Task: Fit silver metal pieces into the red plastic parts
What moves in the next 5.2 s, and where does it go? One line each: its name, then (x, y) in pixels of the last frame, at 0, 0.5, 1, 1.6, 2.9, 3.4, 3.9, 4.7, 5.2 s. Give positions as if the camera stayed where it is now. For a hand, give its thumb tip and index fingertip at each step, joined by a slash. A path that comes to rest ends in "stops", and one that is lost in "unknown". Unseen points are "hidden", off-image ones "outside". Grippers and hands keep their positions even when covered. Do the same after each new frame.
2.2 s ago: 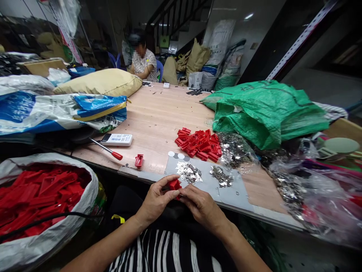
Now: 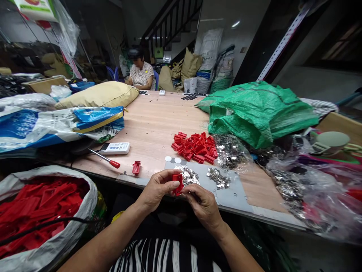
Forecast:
red plastic part: (178, 184) (179, 183) (176, 185) (177, 186) (172, 186) (171, 186) (172, 189) (158, 180) (146, 159)
left hand: (181, 182)/(181, 172) (183, 187)/(185, 175) (178, 181)/(180, 172) (178, 184)/(181, 174) (173, 191)/(178, 180) (175, 191)/(177, 181) (169, 184)/(168, 187) (158, 176)/(155, 175) (153, 174)/(149, 163)
right hand: (185, 193)/(182, 192) (182, 196)/(177, 193) (186, 194)/(182, 193) (185, 197)/(181, 194) (184, 192)/(180, 193) (182, 192)/(177, 191) (179, 194)/(172, 181) (190, 176)/(187, 172) (203, 160)/(202, 159)

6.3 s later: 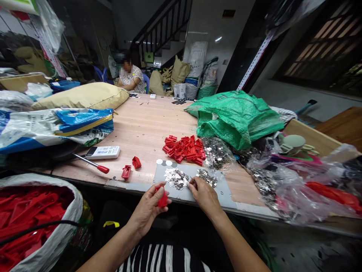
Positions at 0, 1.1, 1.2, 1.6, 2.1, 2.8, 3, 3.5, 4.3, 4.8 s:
red plastic part: (162, 199) (165, 192) (165, 192) (168, 196) (169, 197) (177, 181) (176, 177) (171, 178) (163, 185) (163, 186)
left hand: (164, 187)/(166, 182) (167, 192)/(167, 179) (167, 192)/(167, 179) (170, 198)/(170, 183) (171, 199)/(171, 184) (177, 185)/(181, 175) (177, 183)/(186, 177) (171, 180)/(177, 171) (168, 190)/(165, 176) (168, 191)/(166, 177)
right hand: (191, 184)/(191, 186) (175, 196)/(172, 198) (174, 197)/(171, 200) (174, 204)/(172, 204) (175, 206)/(176, 205) (199, 187)/(197, 185) (216, 186)/(213, 183) (212, 187)/(210, 186) (212, 185)/(209, 185) (206, 183)/(205, 186)

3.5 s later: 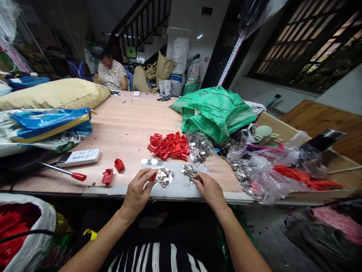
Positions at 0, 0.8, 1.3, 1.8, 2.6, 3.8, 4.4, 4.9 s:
red plastic part: (154, 177) (146, 185) (147, 186) (147, 188) (149, 189) (154, 195) (153, 194) (156, 207)
small yellow-handled metal pick: hidden hidden hidden hidden hidden hidden (167, 188) (169, 199)
left hand: (154, 179)/(159, 169) (151, 189)/(149, 175) (152, 190)/(149, 177) (152, 192)/(150, 178) (153, 191)/(149, 181) (154, 198)/(157, 186) (155, 198)/(155, 187) (160, 214)/(160, 202)
right hand: (196, 180)/(195, 180) (196, 178)/(194, 178) (190, 177)/(189, 180) (185, 181)/(183, 180) (189, 182)/(185, 177) (162, 193)/(159, 195) (160, 191)/(164, 192) (161, 205)/(164, 202)

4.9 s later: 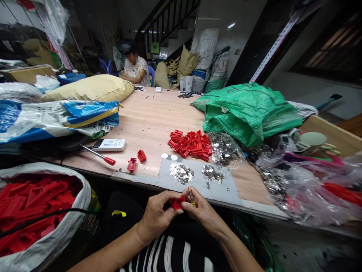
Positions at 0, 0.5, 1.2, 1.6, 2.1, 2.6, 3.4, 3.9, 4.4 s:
red plastic part: (177, 202) (175, 202) (162, 182) (162, 180) (165, 179) stops
left hand: (181, 209)/(183, 198) (179, 209)/(174, 197) (167, 185)/(163, 177) (166, 182)/(163, 172) (166, 179)/(166, 168) (168, 180)/(170, 169) (170, 187)/(173, 175) stops
right hand: (183, 201)/(185, 199) (183, 203)/(184, 202) (179, 176)/(179, 177) (183, 175)/(180, 175) (174, 177)/(175, 183) (173, 186)/(173, 190) (178, 188)/(174, 188) (178, 188)/(174, 190) (177, 187)/(172, 184)

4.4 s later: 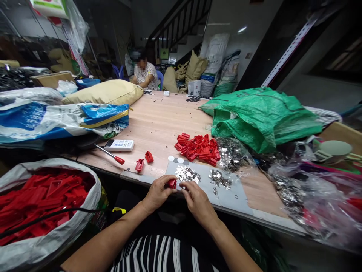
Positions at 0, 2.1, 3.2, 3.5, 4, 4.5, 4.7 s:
red plastic part: (172, 184) (153, 164) stops
red plastic part: hidden hidden hidden hidden (204, 158) (176, 188) (174, 188)
right hand: (183, 189)/(178, 186) (208, 159)/(203, 153) (212, 162)/(209, 158) (206, 162)/(201, 154) (204, 160)/(202, 160) (189, 190)/(185, 189) (218, 190)/(214, 189)

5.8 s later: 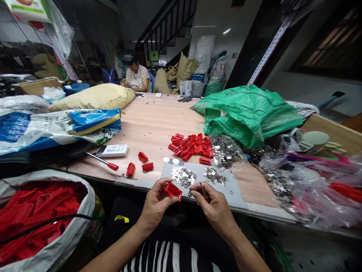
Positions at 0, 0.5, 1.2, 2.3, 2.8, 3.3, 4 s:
red plastic part: (173, 191) (173, 197) (177, 202) (177, 204) (180, 192) (179, 198) (180, 207)
small yellow-handled metal pick: (202, 189) (194, 188) hidden (190, 191) (194, 187) (193, 190) (194, 202)
left hand: (178, 197)/(173, 181) (172, 189)/(177, 188) (174, 191)/(181, 194) (177, 192)/(183, 190) (181, 195)/(182, 184) (182, 203)/(185, 191) (182, 214)/(185, 202)
right hand: (192, 191)/(192, 193) (184, 187)/(181, 187) (185, 194)/(180, 196) (182, 196)/(188, 196) (184, 189)/(191, 191) (182, 194)/(190, 195) (186, 207)/(185, 203)

